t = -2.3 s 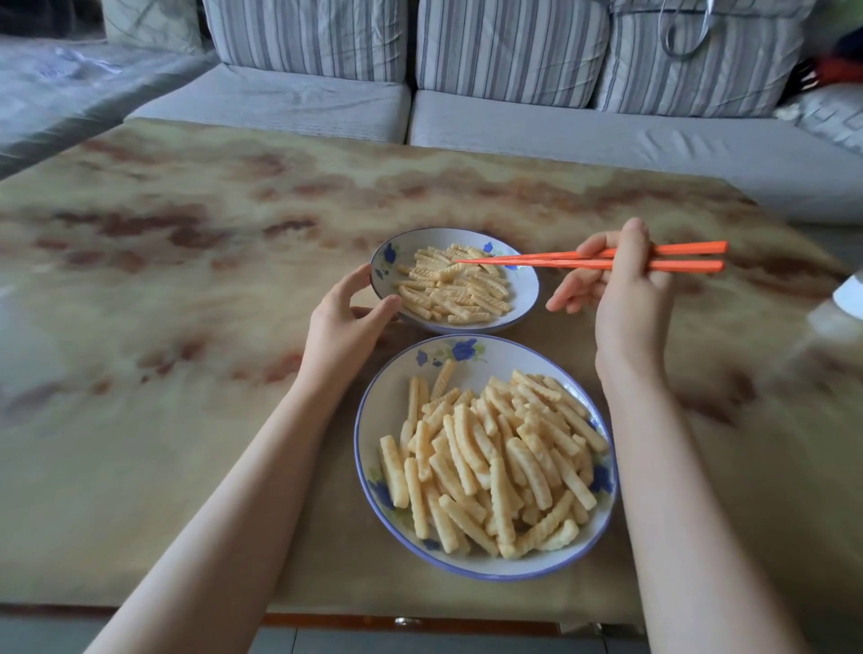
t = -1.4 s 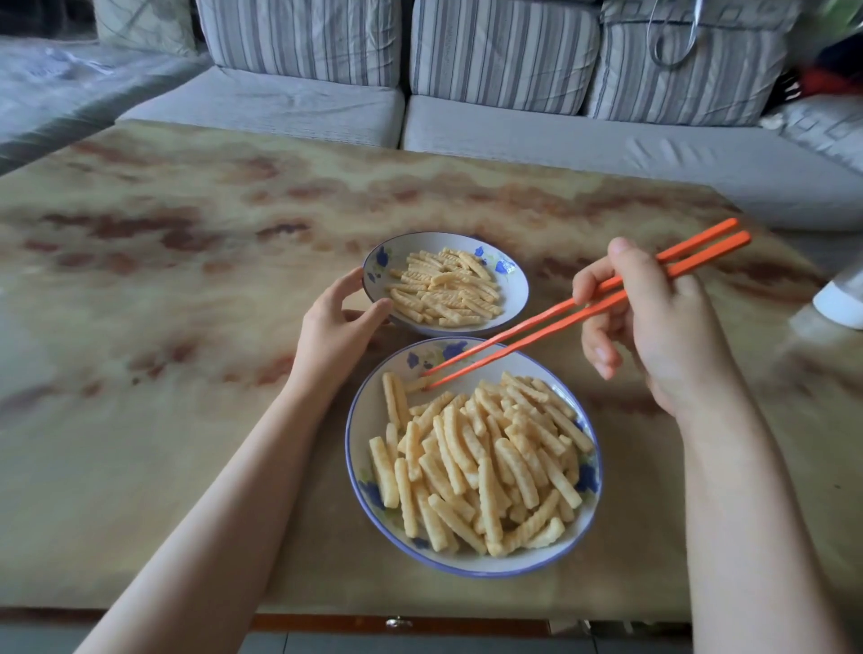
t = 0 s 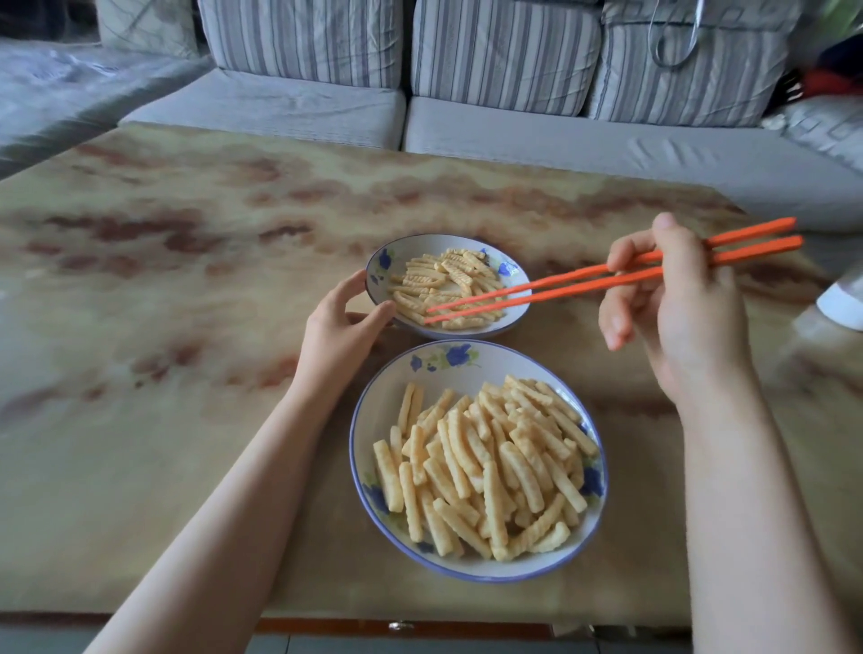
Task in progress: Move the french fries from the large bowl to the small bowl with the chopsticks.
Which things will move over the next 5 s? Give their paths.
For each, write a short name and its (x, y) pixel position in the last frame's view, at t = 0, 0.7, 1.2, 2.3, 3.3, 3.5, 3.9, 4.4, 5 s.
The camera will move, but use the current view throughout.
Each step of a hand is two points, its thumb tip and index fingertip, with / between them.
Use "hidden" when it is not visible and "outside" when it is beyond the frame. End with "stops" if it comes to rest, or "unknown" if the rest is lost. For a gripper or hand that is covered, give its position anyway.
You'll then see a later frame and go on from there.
pair of orange chopsticks: (614, 275) (583, 309) (631, 270) (571, 312) (577, 281) (593, 275) (629, 290) (597, 311) (602, 276)
french fry: (417, 405) (413, 415) (453, 284) hidden hidden hidden hidden hidden hidden
french fry: hidden hidden (442, 407) (442, 407) (442, 407) (442, 407) (442, 407) (432, 402) (450, 292)
right hand: (657, 222)/(613, 268) (603, 239)/(580, 303) (681, 239)/(641, 265) (591, 245)/(565, 306) (613, 250)/(567, 281) (632, 243)/(582, 273) (666, 232)/(633, 282) (627, 246)/(606, 300) (641, 244)/(597, 273)

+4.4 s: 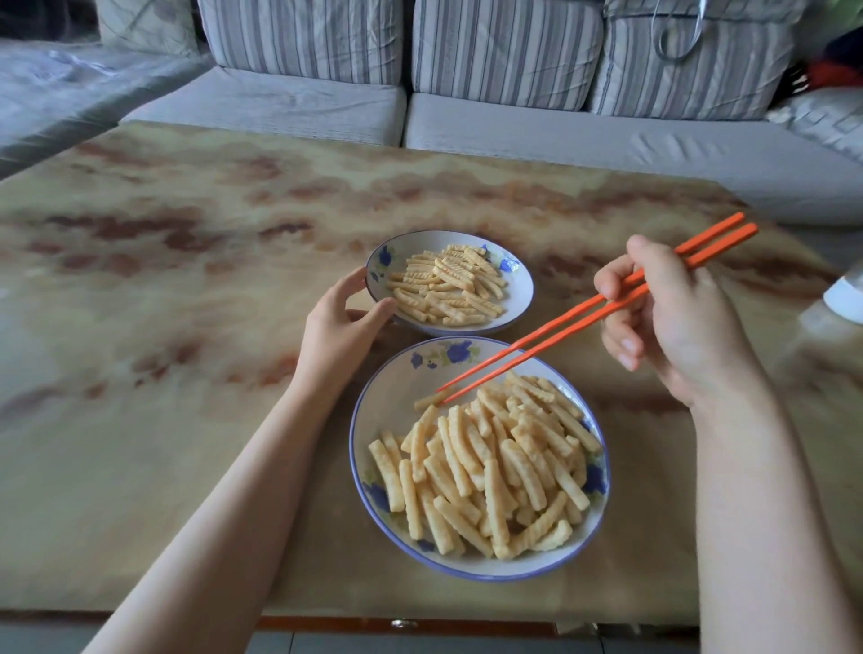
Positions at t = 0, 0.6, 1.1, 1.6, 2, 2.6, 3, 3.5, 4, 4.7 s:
pair of orange chopsticks: (599, 306) (604, 270) (634, 270) (680, 297) (654, 278) (565, 266) (645, 271) (724, 307) (721, 314) (663, 281)
french fry: (433, 399) (450, 288) hidden hidden hidden hidden hidden hidden hidden hidden
french fry: hidden hidden hidden (493, 394) (472, 347) hidden hidden hidden hidden hidden
french fry: hidden hidden hidden hidden hidden hidden hidden (531, 385) (526, 385) (492, 293)
right hand: (629, 240)/(608, 295) (644, 238)/(599, 267) (675, 220)/(634, 263) (705, 226)/(674, 292) (700, 218)/(662, 273) (597, 219)/(547, 267) (685, 214)/(643, 266) (766, 237)/(725, 299) (765, 244)/(736, 305) (712, 248)/(663, 277)

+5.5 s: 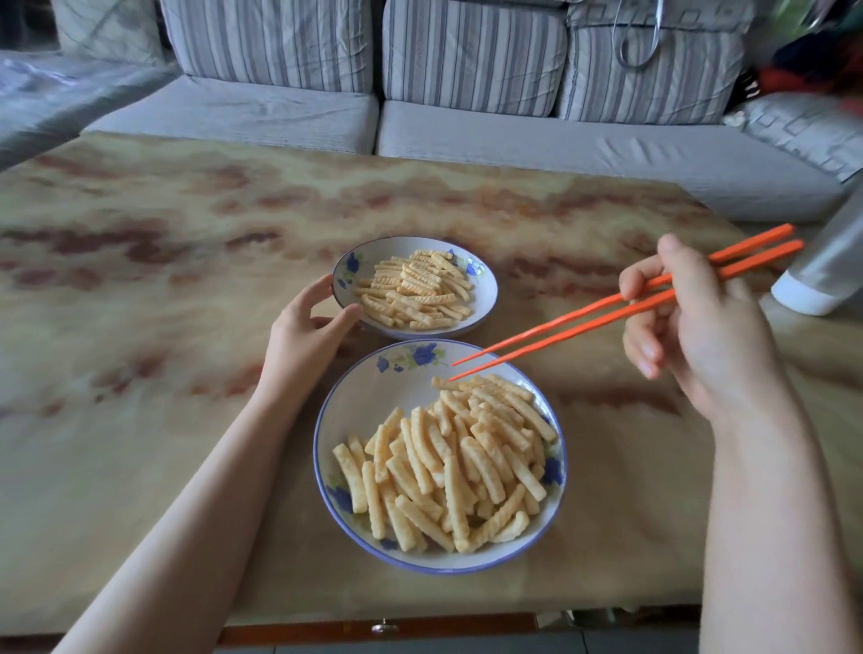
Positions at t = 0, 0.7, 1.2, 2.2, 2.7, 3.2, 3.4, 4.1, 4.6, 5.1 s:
pair of orange chopsticks: (627, 303) (615, 272) (576, 277) (624, 313) (594, 278) (540, 284) (551, 280) (582, 311) (596, 271) (518, 283)
french fry: (450, 384) (441, 285) hidden hidden hidden hidden hidden hidden hidden hidden
french fry: hidden hidden hidden (448, 403) (422, 313) hidden hidden hidden hidden hidden
french fry: hidden hidden hidden hidden (427, 406) (427, 406) (427, 406) (426, 402) (418, 287) hidden
right hand: (663, 237)/(626, 298) (672, 237)/(640, 264) (617, 241)/(571, 273) (656, 238)/(636, 300) (642, 231)/(609, 270) (577, 245)/(531, 284) (588, 242)/(544, 279) (602, 242)/(579, 307) (644, 233)/(599, 265) (549, 242)/(506, 282)

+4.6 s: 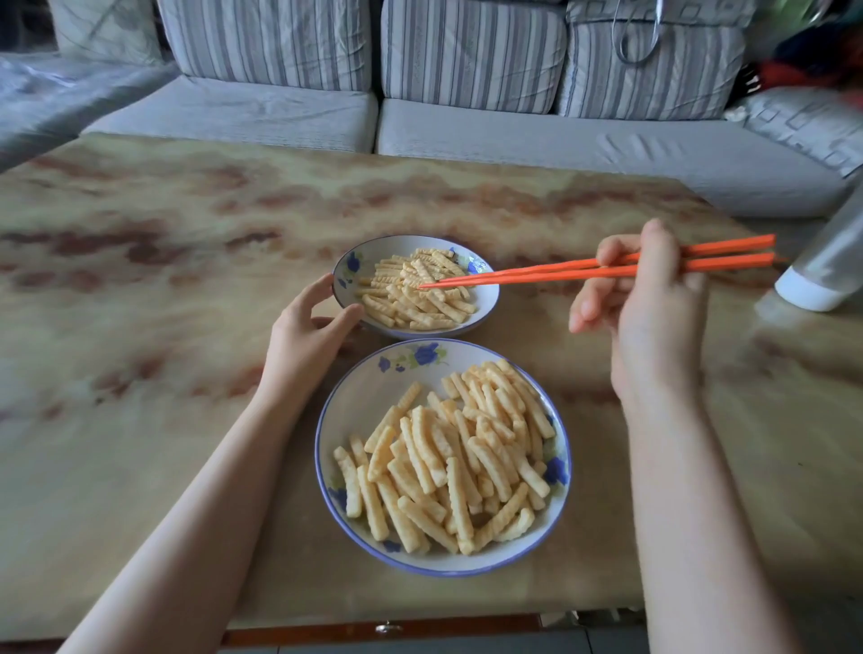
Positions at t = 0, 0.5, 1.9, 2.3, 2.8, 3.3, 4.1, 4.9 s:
pair of orange chopsticks: (599, 268) (520, 281) (597, 274) (551, 279) (531, 316) (559, 289) (547, 276) (614, 293)
french fry: (407, 399) (407, 399) (428, 295) hidden hidden hidden hidden hidden
french fry: (382, 429) (382, 429) (382, 429) (382, 429) (382, 429) (388, 341) hidden hidden
right hand: (648, 230)/(602, 263) (551, 240)/(508, 280) (641, 236)/(597, 269) (586, 240)/(543, 278) (559, 250)/(532, 306) (603, 238)/(576, 279) (583, 240)/(540, 275) (631, 223)/(610, 291)

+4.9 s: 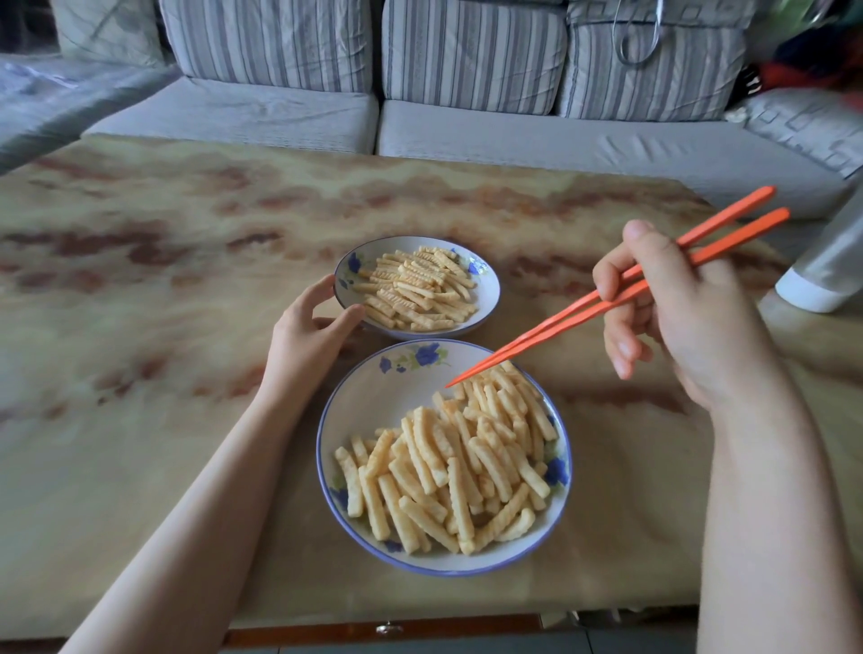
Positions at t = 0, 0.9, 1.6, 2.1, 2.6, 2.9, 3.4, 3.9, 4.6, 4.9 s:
pair of orange chopsticks: (615, 294) (597, 274) (651, 280) (623, 293) (654, 275) (655, 283) (622, 282) (580, 273) (625, 299) (603, 302)
french fry: (458, 394) (420, 323) hidden hidden hidden hidden hidden hidden hidden hidden
french fry: hidden hidden hidden hidden hidden (478, 391) (453, 371) (431, 297) hidden hidden
right hand: (632, 224)/(611, 292) (631, 218)/(593, 271) (674, 210)/(636, 280) (623, 220)/(605, 302) (652, 201)/(628, 293) (648, 212)/(622, 301) (636, 215)/(605, 287) (616, 226)/(569, 273) (647, 235)/(619, 299) (624, 235)/(599, 296)

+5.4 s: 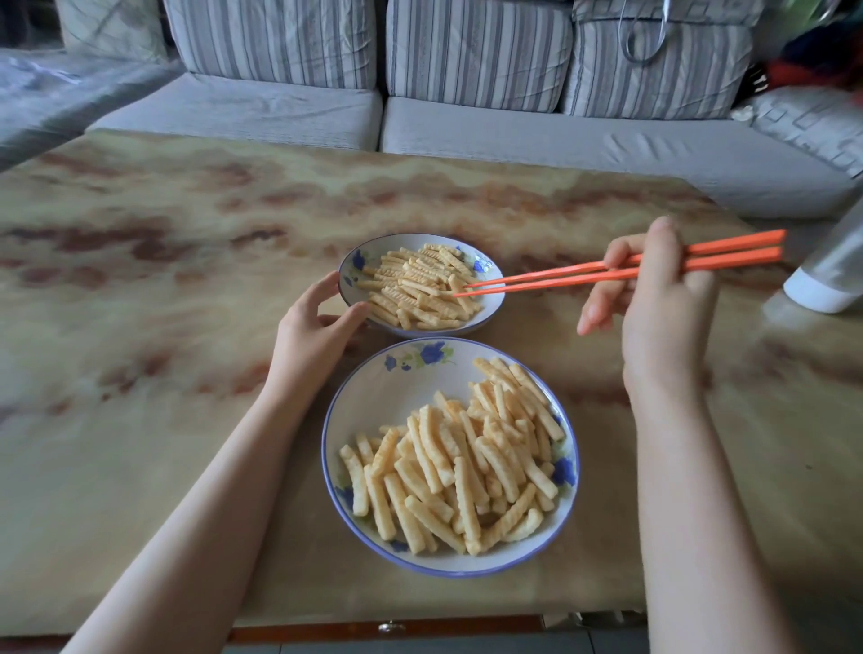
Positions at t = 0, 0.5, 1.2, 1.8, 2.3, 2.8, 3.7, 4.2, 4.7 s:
pair of orange chopsticks: (618, 270) (628, 267) (605, 306) (620, 270) (596, 272) (618, 305) (611, 315) (606, 279) (603, 270)
french fry: (445, 407) (445, 407) (443, 403) (450, 283) hidden hidden hidden hidden hidden
french fry: hidden hidden hidden hidden (447, 417) (447, 417) (420, 402) (436, 297) hidden
right hand: (660, 226)/(611, 267) (667, 218)/(621, 265) (638, 237)/(614, 298) (672, 239)/(631, 263) (644, 236)/(593, 269) (656, 232)/(631, 298) (648, 240)/(634, 298) (654, 245)/(609, 273) (646, 234)/(599, 267)

